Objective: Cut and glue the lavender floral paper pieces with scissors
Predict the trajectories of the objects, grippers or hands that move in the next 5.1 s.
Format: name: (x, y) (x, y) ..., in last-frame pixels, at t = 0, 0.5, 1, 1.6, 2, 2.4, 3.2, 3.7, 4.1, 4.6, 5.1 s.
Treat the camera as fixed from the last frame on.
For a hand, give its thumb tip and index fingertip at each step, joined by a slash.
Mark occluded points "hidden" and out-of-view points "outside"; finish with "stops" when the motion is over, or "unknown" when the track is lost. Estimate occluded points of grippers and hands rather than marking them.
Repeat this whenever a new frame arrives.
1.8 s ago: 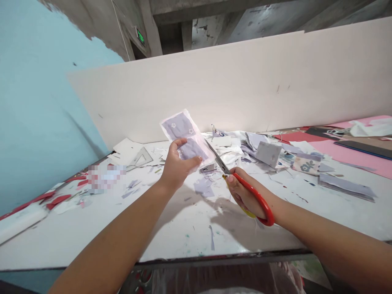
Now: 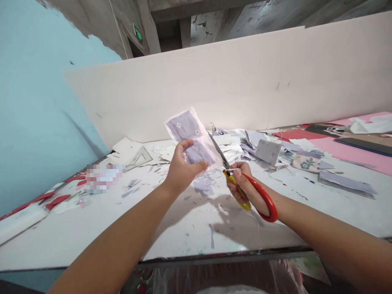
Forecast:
lavender floral paper piece: (192, 139) (200, 143) (199, 143) (199, 145) (203, 149) (209, 152) (209, 151) (208, 153) (208, 151) (209, 152) (211, 153)
left hand: (207, 161)/(193, 144) (215, 169)/(202, 148) (214, 168)/(201, 147) (213, 168)/(200, 148) (215, 169)/(202, 151) (222, 177)/(210, 156) (223, 178)/(211, 156) (220, 176)/(208, 156) (219, 176)/(208, 155) (220, 176)/(208, 155) (222, 178)/(210, 156)

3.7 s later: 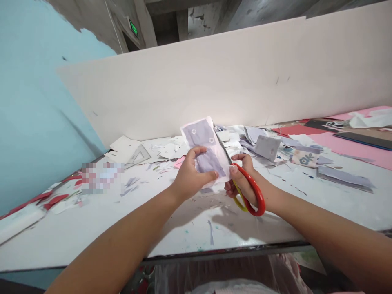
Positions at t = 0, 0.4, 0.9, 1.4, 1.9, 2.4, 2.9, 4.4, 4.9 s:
lavender floral paper piece: (205, 149) (206, 148) (207, 148) (209, 149) (208, 150) (200, 156) (199, 160) (210, 170) (210, 169)
red and yellow handled scissors: (233, 167) (235, 169) (237, 168) (237, 168) (237, 165) (231, 170) (229, 174) (233, 169) (233, 169)
left hand: (218, 172)/(206, 152) (217, 172)/(206, 152) (218, 172)/(206, 151) (220, 175)/(208, 152) (221, 176)/(210, 153) (194, 147)/(180, 147) (195, 147)/(189, 145) (209, 157)/(208, 153) (209, 157)/(209, 153)
right hand: (229, 166)/(231, 162) (231, 165)/(231, 165) (236, 163)/(231, 163) (236, 162)/(230, 163) (231, 162)/(233, 172) (231, 165)/(230, 166) (221, 175)/(225, 169) (230, 166)/(229, 169) (229, 166)/(232, 171)

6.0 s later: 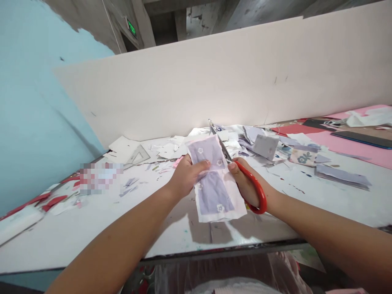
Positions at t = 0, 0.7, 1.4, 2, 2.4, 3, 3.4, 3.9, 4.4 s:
lavender floral paper piece: (213, 174) (194, 162) (189, 158) (205, 169) (209, 171) (208, 172) (208, 171) (203, 167) (210, 166)
red and yellow handled scissors: (234, 166) (231, 167) (227, 177) (231, 171) (232, 170) (231, 170) (231, 168) (231, 165) (236, 161)
left hand: (212, 161)/(213, 156) (190, 149)/(188, 148) (183, 148)/(184, 147) (203, 155)/(202, 152) (206, 156)/(207, 153) (208, 158)/(209, 155) (207, 157)/(208, 154) (202, 153)/(198, 150) (216, 169)/(217, 163)
right hand: (228, 160)/(235, 173) (223, 172)/(231, 169) (235, 170)/(229, 180) (232, 165)/(228, 174) (230, 165)/(229, 171) (227, 169)/(228, 176) (226, 167)/(231, 174) (227, 162)/(233, 172) (224, 169)/(237, 163)

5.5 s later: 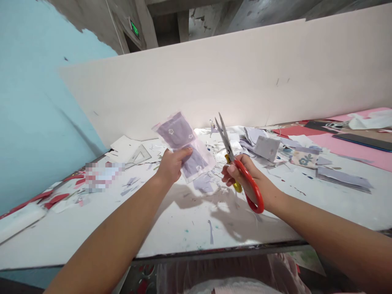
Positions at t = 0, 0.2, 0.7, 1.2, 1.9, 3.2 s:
lavender floral paper piece: (185, 147) (206, 166) (213, 164) (191, 144) (186, 138) (178, 142)
red and yellow handled scissors: (234, 163) (239, 160) (239, 161) (234, 165) (226, 169) (221, 173)
left hand: (193, 149)/(191, 148) (208, 161)/(206, 156) (207, 157)/(208, 160) (189, 148)/(189, 150) (181, 146)/(180, 146) (171, 138)/(170, 146)

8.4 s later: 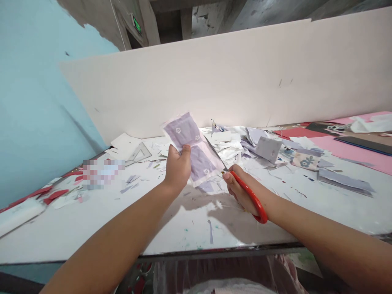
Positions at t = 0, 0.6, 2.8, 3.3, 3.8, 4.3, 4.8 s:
lavender floral paper piece: (192, 146) (194, 147) (201, 153) (199, 152) (198, 150) (196, 150) (205, 156)
left hand: (187, 144)/(183, 146) (186, 144)/(184, 144) (198, 147)/(196, 147) (195, 146)/(193, 145) (194, 144)/(193, 143) (193, 146)/(193, 145) (200, 150)/(198, 149)
right hand: (220, 176)/(233, 184) (225, 172)/(234, 185) (228, 171)/(232, 175) (221, 178)/(229, 174) (223, 183)/(228, 174) (220, 176)/(233, 174) (229, 170)/(232, 176)

